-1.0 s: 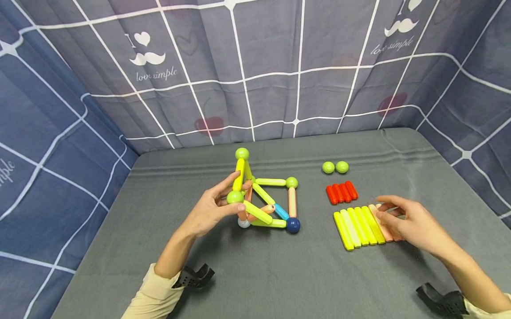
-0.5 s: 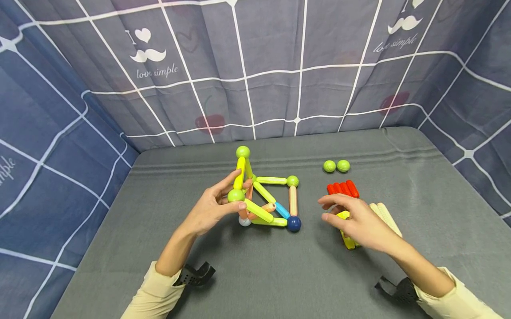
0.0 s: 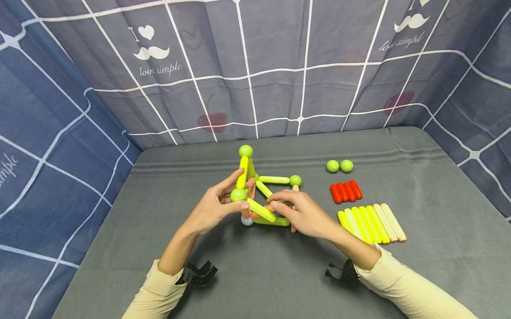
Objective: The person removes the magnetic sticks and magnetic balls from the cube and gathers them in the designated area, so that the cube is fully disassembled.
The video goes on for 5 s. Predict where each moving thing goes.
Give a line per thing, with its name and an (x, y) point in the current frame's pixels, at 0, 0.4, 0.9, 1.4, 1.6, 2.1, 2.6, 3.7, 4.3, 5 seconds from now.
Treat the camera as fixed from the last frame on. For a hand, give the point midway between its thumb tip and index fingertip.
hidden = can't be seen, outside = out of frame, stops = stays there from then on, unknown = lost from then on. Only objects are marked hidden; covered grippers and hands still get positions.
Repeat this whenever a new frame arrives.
long peach magnetic stick: (264, 210) (265, 213) (278, 209) (301, 213) (310, 214) (337, 219) (388, 212) (402, 220) stops
right hand: (267, 208) (271, 213) (282, 207) (304, 205) (315, 202) (341, 207) (386, 199) (395, 206) (386, 203) (281, 219)

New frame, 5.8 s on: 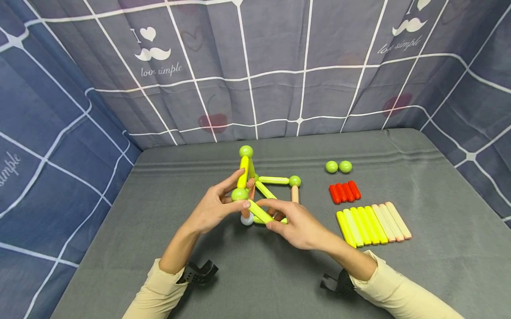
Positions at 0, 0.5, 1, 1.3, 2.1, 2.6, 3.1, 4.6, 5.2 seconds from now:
long light-green magnetic stick: (260, 213) (271, 210) (317, 210) (360, 210) (407, 218) stops
green magnetic ball: (240, 195) (238, 196) (237, 196) (237, 196) (236, 196) (236, 196) (236, 195) (242, 219) (243, 216)
long peach magnetic stick: (246, 213) (246, 213) (246, 213) (246, 213) (246, 213) (246, 213) (246, 213) hidden (251, 226)
long yellow magnetic stick: (243, 173) (242, 173) (241, 173) (241, 173) (240, 173) (241, 173) (240, 173) (239, 192) (239, 188)
left hand: (244, 187) (243, 187) (241, 187) (241, 187) (242, 186) (241, 186) (241, 186) (249, 207) (241, 183)
right hand: (258, 218) (270, 215) (314, 208) (356, 206) (408, 211) (405, 214) (381, 208) (299, 218) (299, 219)

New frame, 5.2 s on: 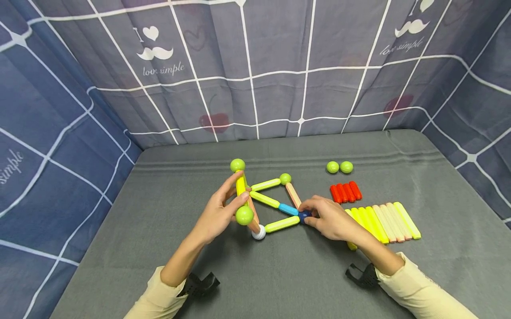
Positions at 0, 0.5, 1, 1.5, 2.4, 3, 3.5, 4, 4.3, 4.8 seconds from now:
magnetic stick-and-ball cube frame: (266, 200) (267, 199) (269, 196) (270, 196) (263, 203) (262, 201) (262, 206) (269, 213) (276, 210) (279, 212)
green magnetic ball: (244, 215) (245, 211) (243, 206) (245, 204) (255, 220) (255, 219) (269, 217) (291, 205) (304, 197) (309, 215)
short light-green magnetic stick: hidden hidden hidden hidden hidden hidden hidden (274, 209) (287, 205) (289, 211)
long peach magnetic stick: (253, 226) (253, 224) (252, 218) (253, 217) (261, 232) (265, 231) (268, 230) (284, 225) (302, 219) (304, 230)
long yellow magnetic stick: (241, 188) (243, 185) (246, 181) (247, 179) (243, 196) (245, 197) (251, 196) (262, 198) (274, 199) (276, 208)
left hand: (243, 183) (238, 173) (244, 162) (249, 159) (235, 174) (235, 170) (236, 176) (239, 189) (249, 200) (252, 204)
right hand: (300, 219) (300, 219) (300, 218) (301, 218) (294, 208) (251, 222) (262, 221) (283, 210) (295, 204) (295, 218)

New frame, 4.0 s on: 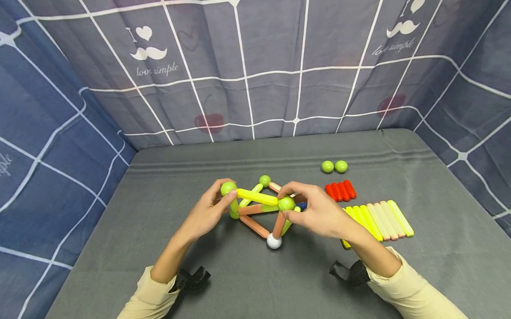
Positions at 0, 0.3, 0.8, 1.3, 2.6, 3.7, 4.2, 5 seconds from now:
magnetic stick-and-ball cube frame: (264, 213) (272, 210) (274, 211) stops
green magnetic ball: (287, 205) (299, 197) (304, 213) (304, 212) (308, 214) (313, 214) (341, 202) (373, 185)
short light-green magnetic stick: (270, 208) (283, 205) (284, 210) (286, 217) (290, 219) (289, 214) (317, 197) (361, 183)
long peach magnetic stick: (279, 224) (297, 218) (300, 228) (300, 226) (305, 219) stops
long yellow magnetic stick: (258, 198) (269, 198) (272, 208) (273, 207) (267, 209) stops
left hand: (234, 189) (245, 200) (248, 204) (248, 204) (243, 203) (245, 209) stops
right hand: (279, 209) (291, 203) (291, 217) (290, 213) (295, 219) (300, 220) (332, 202) (364, 186)

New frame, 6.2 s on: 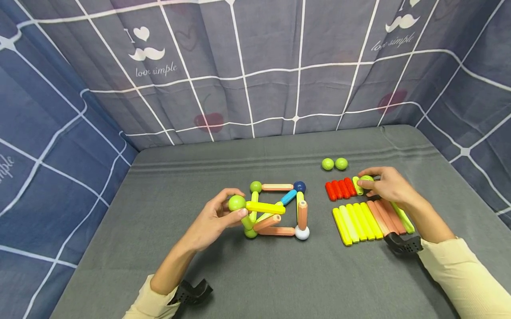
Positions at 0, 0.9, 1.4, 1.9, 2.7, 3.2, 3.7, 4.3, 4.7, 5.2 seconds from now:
green magnetic ball: (366, 181) (359, 160) (355, 162) stops
long peach magnetic stick: (303, 215) (303, 215) (303, 215) (303, 215) (300, 215) (305, 213) (357, 208) (421, 210) (416, 211) (410, 214)
right hand: (358, 181) (357, 158) (355, 160) (340, 166) (298, 227) (301, 225) (351, 211) (416, 202) (411, 204) (412, 208)

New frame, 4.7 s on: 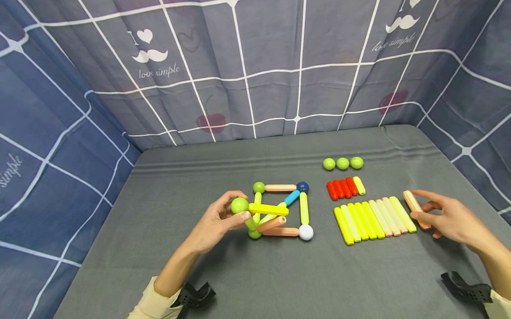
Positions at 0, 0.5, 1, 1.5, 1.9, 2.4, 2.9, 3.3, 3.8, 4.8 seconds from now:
long yellow magnetic stick: (269, 210) (269, 209) (269, 209) (269, 210) (272, 211) (273, 211) (281, 204) (305, 200) (362, 207) (421, 207)
right hand: (412, 203) (413, 207) (413, 204) (345, 210) (287, 217) (274, 217) (283, 208) (305, 204) (358, 202) (428, 207)

